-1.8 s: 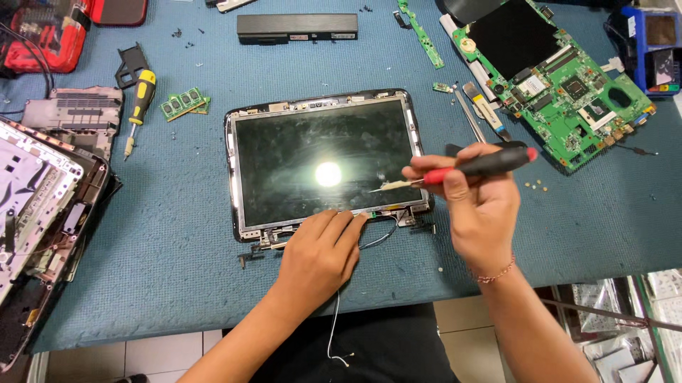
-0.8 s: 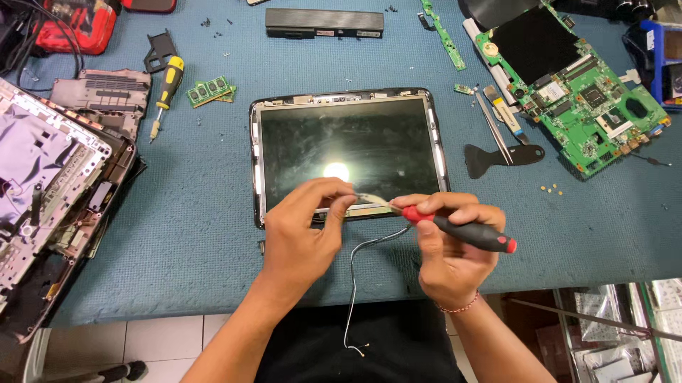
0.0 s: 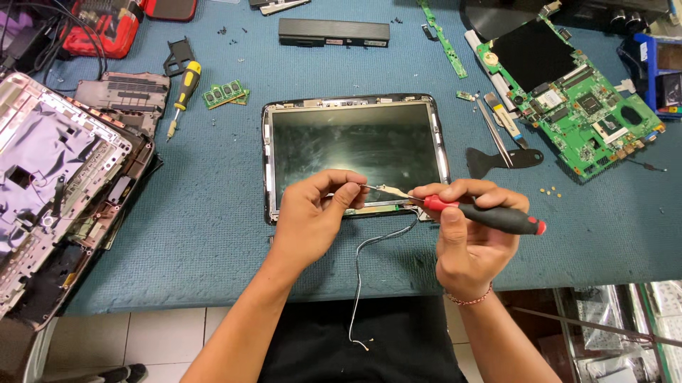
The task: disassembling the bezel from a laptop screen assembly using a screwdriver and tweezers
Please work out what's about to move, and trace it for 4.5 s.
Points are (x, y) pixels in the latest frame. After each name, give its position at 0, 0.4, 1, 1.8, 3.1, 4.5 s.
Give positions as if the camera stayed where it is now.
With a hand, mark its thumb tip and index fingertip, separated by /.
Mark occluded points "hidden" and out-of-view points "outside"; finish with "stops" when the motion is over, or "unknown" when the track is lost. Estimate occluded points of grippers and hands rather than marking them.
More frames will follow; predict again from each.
red and black screwdriver: (467, 211) (468, 206) (483, 187) (461, 189) (437, 181) (434, 180)
left hand: (356, 183)/(363, 180) (359, 186)/(371, 182) (322, 212)/(319, 215) (316, 212)/(323, 214) (440, 174)/(462, 166) (430, 168)/(465, 112)
right hand: (455, 203)/(482, 206) (457, 208)/(485, 200) (475, 187)/(499, 175) (435, 202)/(462, 177) (414, 201)/(438, 196) (415, 195)/(422, 186)

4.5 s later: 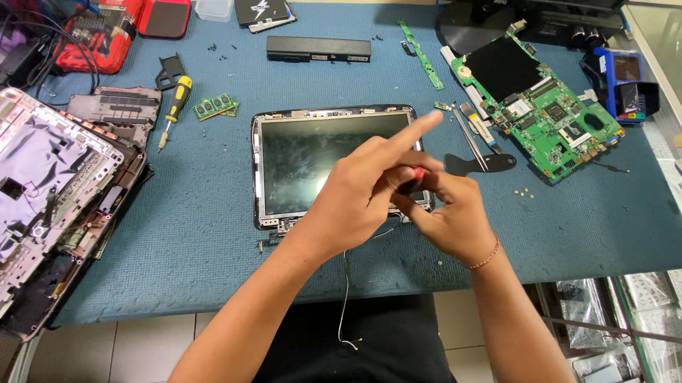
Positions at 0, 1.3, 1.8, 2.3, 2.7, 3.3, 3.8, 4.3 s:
red and black screwdriver: (411, 181) (412, 176) (480, 161) (459, 188) (420, 231) (414, 244) (411, 251) (419, 259)
thin white antenna cable: (347, 283) (347, 283) (347, 283) (337, 314) (387, 227) (393, 303) (410, 301) (409, 302)
left hand: (406, 169)/(433, 117) (406, 178)/(439, 137) (400, 217)/(395, 193) (395, 229)/(391, 229) (395, 233)/(393, 221) (401, 260)/(397, 216) (402, 263)/(401, 215) (400, 266)/(400, 222)
right hand: (396, 196)/(402, 188) (395, 199)/(399, 177) (465, 161)/(473, 146) (447, 202)/(439, 194) (413, 228)/(406, 221) (409, 243)/(407, 226) (411, 250)/(401, 228) (418, 259)/(406, 235)

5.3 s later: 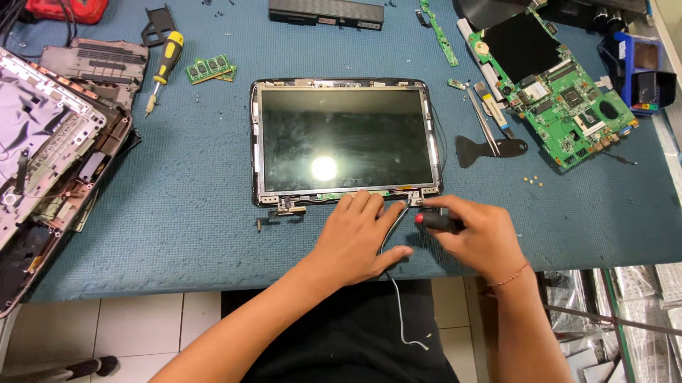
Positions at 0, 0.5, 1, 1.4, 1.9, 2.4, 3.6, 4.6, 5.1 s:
red and black screwdriver: (443, 222) (468, 104) (460, 115) (454, 120) (455, 118) (456, 119) (457, 126) (448, 136) (456, 134)
thin white antenna cable: (395, 285) (379, 253) stops
left hand: (410, 252)/(403, 204) (404, 145)/(402, 101) (423, 114)/(424, 80) (422, 114)/(428, 91) (424, 112)/(429, 97) (423, 114)/(427, 99) (421, 116)/(427, 103) stops
right hand: (429, 223)/(429, 208) (448, 122)/(457, 126) (441, 126)/(444, 128) (441, 132)/(447, 134) (444, 129)/(448, 130) (444, 133)/(445, 131) (442, 149)/(444, 142) (442, 149)/(445, 147) (447, 155)/(446, 151)

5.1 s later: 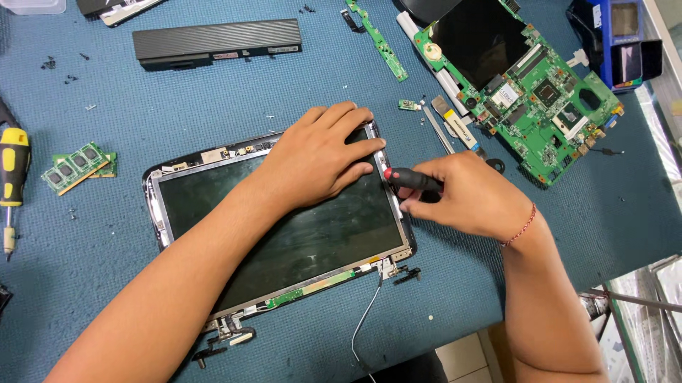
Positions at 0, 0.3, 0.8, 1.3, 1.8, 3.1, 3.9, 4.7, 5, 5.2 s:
red and black screwdriver: (418, 181) (425, 203) (421, 235) (422, 241) (435, 246) (456, 271) (532, 283) (492, 233) (487, 243) (524, 257)
left hand: (371, 168)/(373, 148) (372, 169)/(373, 149) (373, 168)/(375, 147) (373, 168)/(377, 147) (373, 166)/(377, 147) (401, 225)/(395, 201) (408, 217)/(395, 202) (406, 210)/(395, 206) (408, 212)/(393, 204) (401, 217)/(387, 207)
right hand: (412, 209)/(410, 203) (412, 217)/(413, 213) (410, 227)/(415, 227) (415, 231)/(413, 229) (418, 233)/(412, 223) (425, 237)/(417, 225) (497, 268)/(487, 260) (442, 225)/(451, 221) (438, 220)/(435, 214) (471, 227)/(469, 209)

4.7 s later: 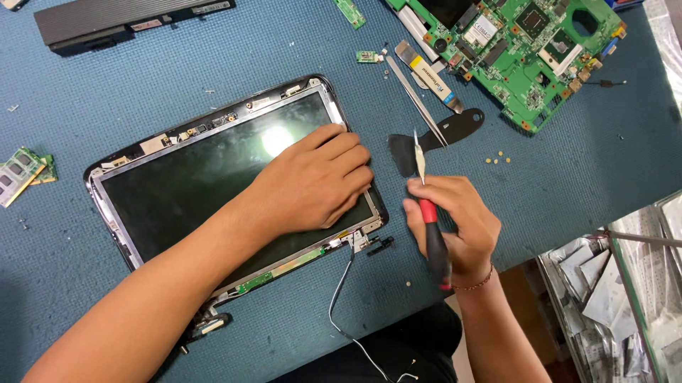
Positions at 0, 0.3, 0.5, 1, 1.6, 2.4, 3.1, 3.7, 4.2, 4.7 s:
red and black screwdriver: (430, 218) (423, 231) (449, 254) (444, 243) (405, 246) stops
metal tweezers: (416, 100) (416, 100) (416, 100) (416, 100) (415, 88) (432, 187) (435, 170) (432, 172) (438, 175) (432, 178)
left hand: (366, 184)/(355, 180) (366, 187)/(353, 178) (361, 193)/(348, 182) (353, 194)/(353, 175) (345, 193)/(353, 174) (346, 190)/(357, 171) (345, 193)/(356, 173) (349, 194)/(359, 181) stops
right hand: (406, 197)/(414, 191) (401, 192)/(396, 185) (432, 198)/(432, 176) (467, 187)/(460, 182) (428, 118)/(424, 105) (389, 191)/(407, 183) (398, 174)/(414, 168) (393, 177)/(408, 171) (396, 175)/(411, 172) (390, 178)/(407, 173)

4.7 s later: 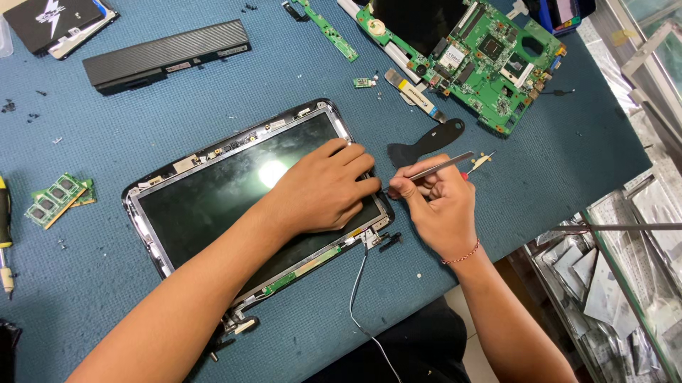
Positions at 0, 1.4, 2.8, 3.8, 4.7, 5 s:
metal tweezers: (430, 171) (463, 128) (372, 62) stops
left hand: (362, 197)/(365, 186) (321, 139)/(316, 103) (333, 137)/(313, 96) (332, 136)/(322, 97) stops
right hand: (395, 176)/(409, 171) (411, 136)/(428, 136) (339, 88)/(355, 81) stops

